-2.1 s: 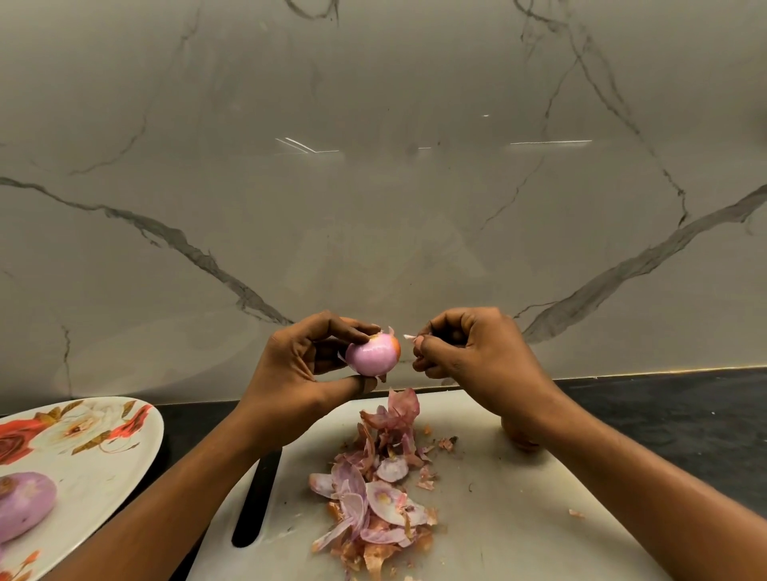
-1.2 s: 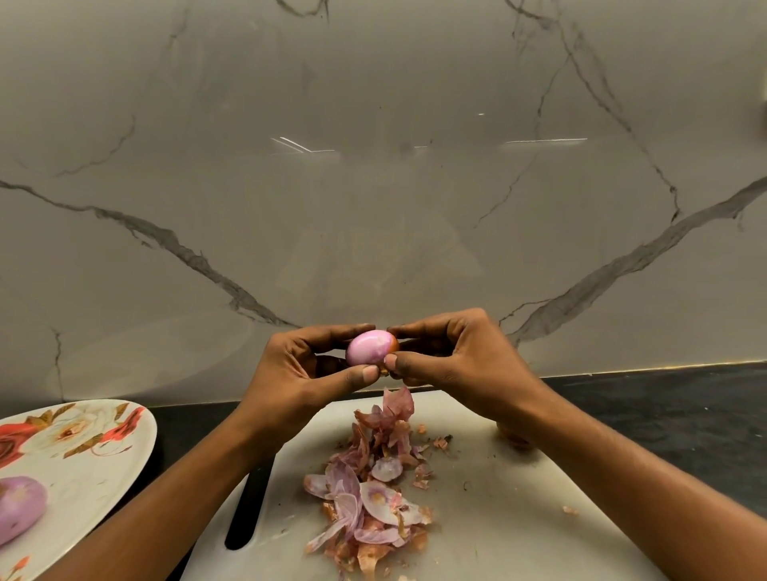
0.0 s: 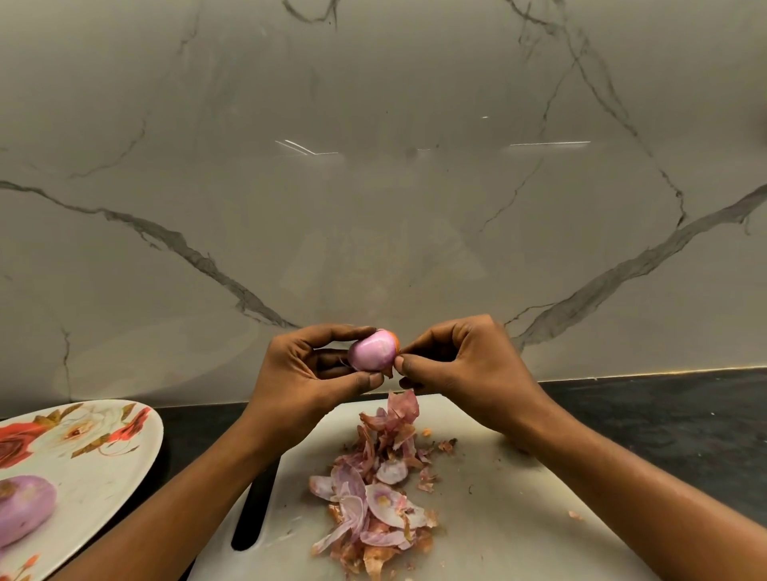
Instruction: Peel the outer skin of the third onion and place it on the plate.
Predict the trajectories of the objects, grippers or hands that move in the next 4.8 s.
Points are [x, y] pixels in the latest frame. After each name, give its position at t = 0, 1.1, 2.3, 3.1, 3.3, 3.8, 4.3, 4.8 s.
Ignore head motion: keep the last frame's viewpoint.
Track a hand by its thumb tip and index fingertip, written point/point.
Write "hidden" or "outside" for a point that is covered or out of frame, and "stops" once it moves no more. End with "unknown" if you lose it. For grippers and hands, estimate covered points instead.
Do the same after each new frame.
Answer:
small purple onion: [374, 351] [378, 360] [377, 368] [373, 355] [366, 342] [378, 359] [376, 350] [373, 357]
left hand: [377, 384]/[370, 329] [368, 394]/[375, 347] [378, 393]/[377, 339] [375, 386]/[370, 332] [373, 372]/[360, 322] [377, 390]/[377, 333] [376, 379]/[375, 323] [375, 390]/[373, 332]
right hand: [404, 361]/[401, 358] [399, 369]/[397, 344] [398, 361]/[399, 357] [416, 347]/[415, 350] [419, 356]/[419, 355] [399, 361]/[395, 366] [409, 355]/[400, 363] [407, 369]/[399, 366]

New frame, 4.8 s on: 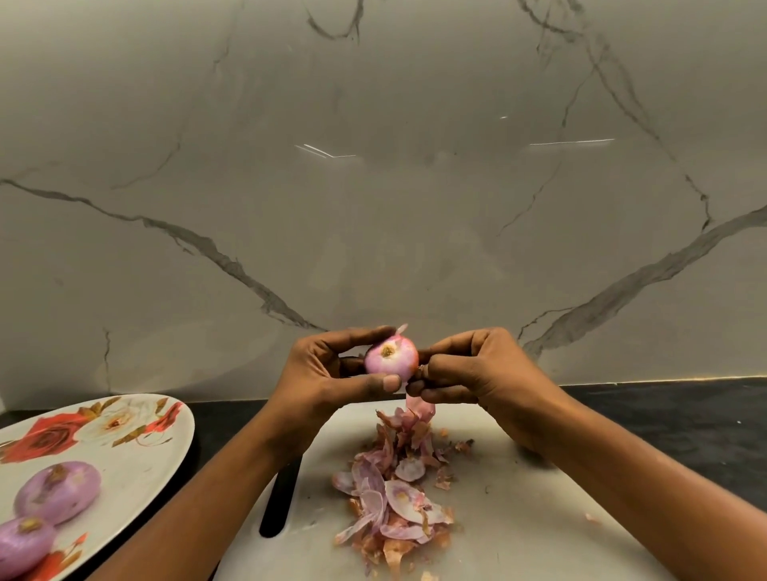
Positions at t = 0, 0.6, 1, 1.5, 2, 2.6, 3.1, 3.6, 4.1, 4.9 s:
left hand: [393, 390]/[392, 334] [398, 388]/[388, 333] [394, 383]/[383, 327] [401, 385]/[390, 330] [397, 381]/[384, 327] [394, 387]/[390, 331] [393, 387]/[386, 332] [387, 376]/[380, 324] [392, 368]/[384, 326] [374, 344]/[390, 342]

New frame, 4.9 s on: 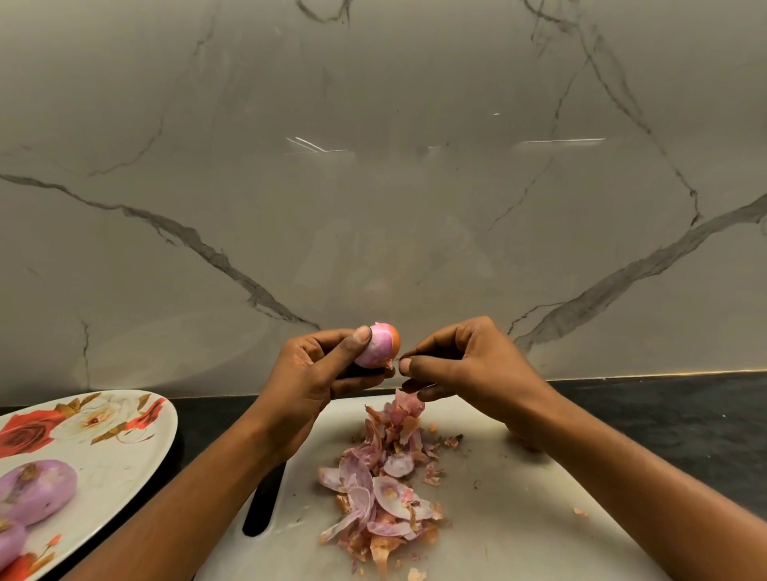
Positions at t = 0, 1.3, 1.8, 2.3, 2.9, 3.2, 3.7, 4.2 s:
small purple onion: [378, 345] [365, 339] [378, 362] [380, 367] [380, 366] [378, 363] [384, 378] [386, 378]
left hand: [363, 338]/[380, 336] [341, 321]/[375, 339] [367, 340]/[389, 361] [371, 345]/[392, 363] [370, 345]/[392, 363] [366, 341]/[388, 358] [378, 357]/[395, 366] [377, 359]/[394, 366]
right hand: [410, 366]/[407, 366] [418, 367]/[422, 376] [404, 362]/[401, 339] [407, 374]/[398, 348] [408, 375]/[399, 352] [419, 367]/[405, 349] [404, 391]/[390, 360] [411, 377]/[392, 356]

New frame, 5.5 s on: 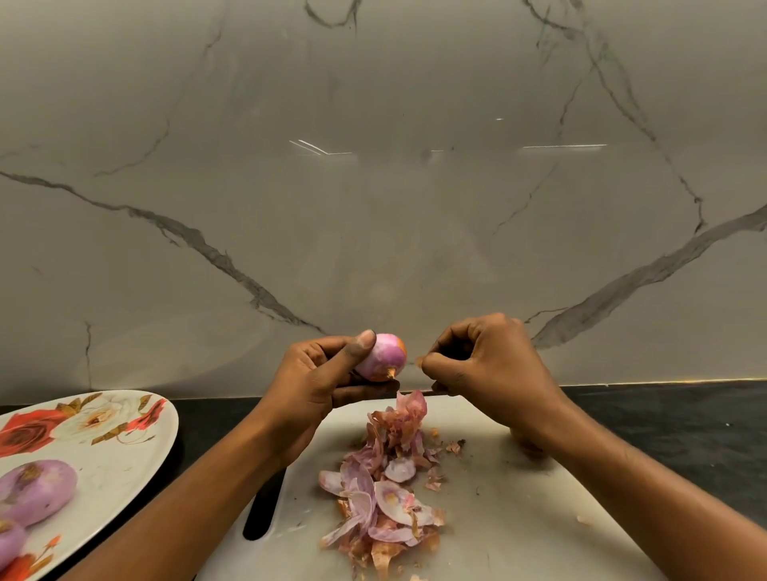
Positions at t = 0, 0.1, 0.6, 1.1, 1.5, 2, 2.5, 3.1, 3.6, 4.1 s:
small purple onion: [381, 358] [376, 354] [384, 366] [387, 369] [389, 374] [379, 358] [386, 361] [379, 359] [386, 367] [387, 365]
left hand: [369, 341]/[388, 347] [363, 334]/[385, 346] [371, 350]/[394, 344] [378, 348]/[397, 345] [378, 353]/[397, 348] [371, 352]/[383, 333] [376, 363]/[386, 340] [365, 351]/[387, 337] [372, 358]/[395, 344] [373, 359]/[396, 343]
right hand: [429, 360]/[432, 366] [430, 362]/[432, 368] [407, 372]/[403, 347] [423, 363]/[407, 351] [418, 370]/[406, 356] [411, 369]/[404, 359] [414, 363]/[415, 370] [434, 363]/[419, 356] [405, 373]/[401, 349] [426, 360]/[407, 344]

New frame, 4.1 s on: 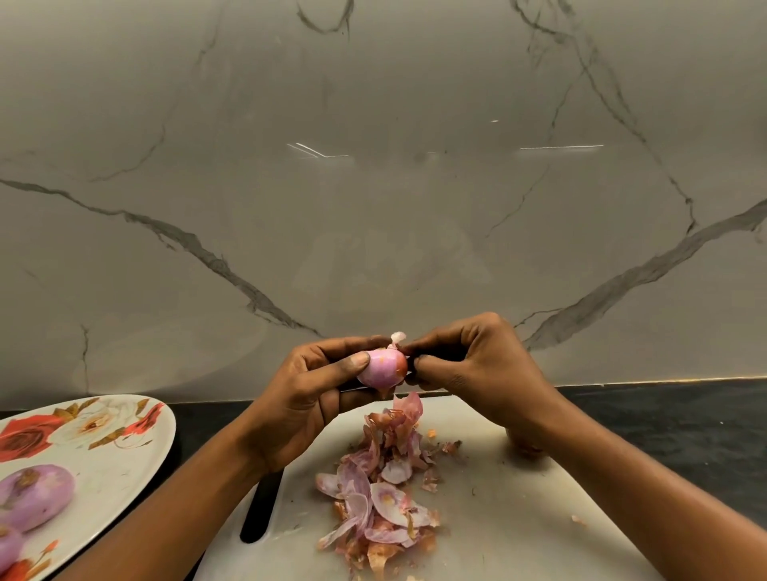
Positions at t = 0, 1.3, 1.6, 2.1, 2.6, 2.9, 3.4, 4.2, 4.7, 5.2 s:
left hand: [368, 361]/[391, 346] [364, 358]/[381, 341] [361, 358]/[380, 340] [365, 368]/[372, 333] [360, 360]/[373, 333] [357, 344]/[378, 338] [390, 376]/[387, 347] [379, 369]/[385, 351] [368, 356]/[379, 349] [386, 361]/[382, 368]
right hand: [422, 362]/[402, 346] [410, 365]/[406, 366] [423, 359]/[419, 364] [408, 364]/[403, 355] [421, 356]/[420, 359] [404, 383]/[401, 346] [395, 379]/[395, 357] [422, 358]/[407, 356] [409, 367]/[398, 354] [398, 382]/[390, 362]

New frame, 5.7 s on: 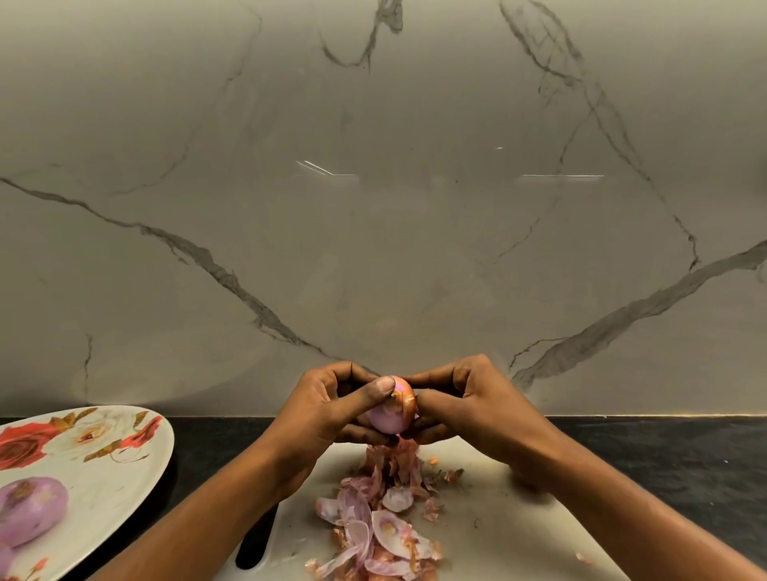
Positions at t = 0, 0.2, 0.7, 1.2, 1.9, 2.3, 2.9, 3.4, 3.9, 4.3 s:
small purple onion: [391, 405] [382, 395] [384, 391] [374, 380] [359, 378] [370, 386] [385, 401] [380, 389] stops
left hand: [389, 387]/[384, 391] [378, 375]/[373, 382] [378, 379]/[377, 376] [353, 366]/[378, 367] [341, 358]/[384, 358] [366, 371]/[384, 360] [390, 394]/[391, 382] [390, 388]/[382, 372] [380, 391]/[372, 364] [389, 384]/[381, 367]
right hand: [407, 395]/[392, 385] [410, 392]/[403, 361] [406, 391]/[408, 393] [433, 369]/[437, 379] [433, 384]/[445, 387] [413, 389]/[423, 407] [405, 408]/[395, 390] [398, 399]/[397, 372] [406, 392]/[404, 393] [417, 385]/[417, 393]

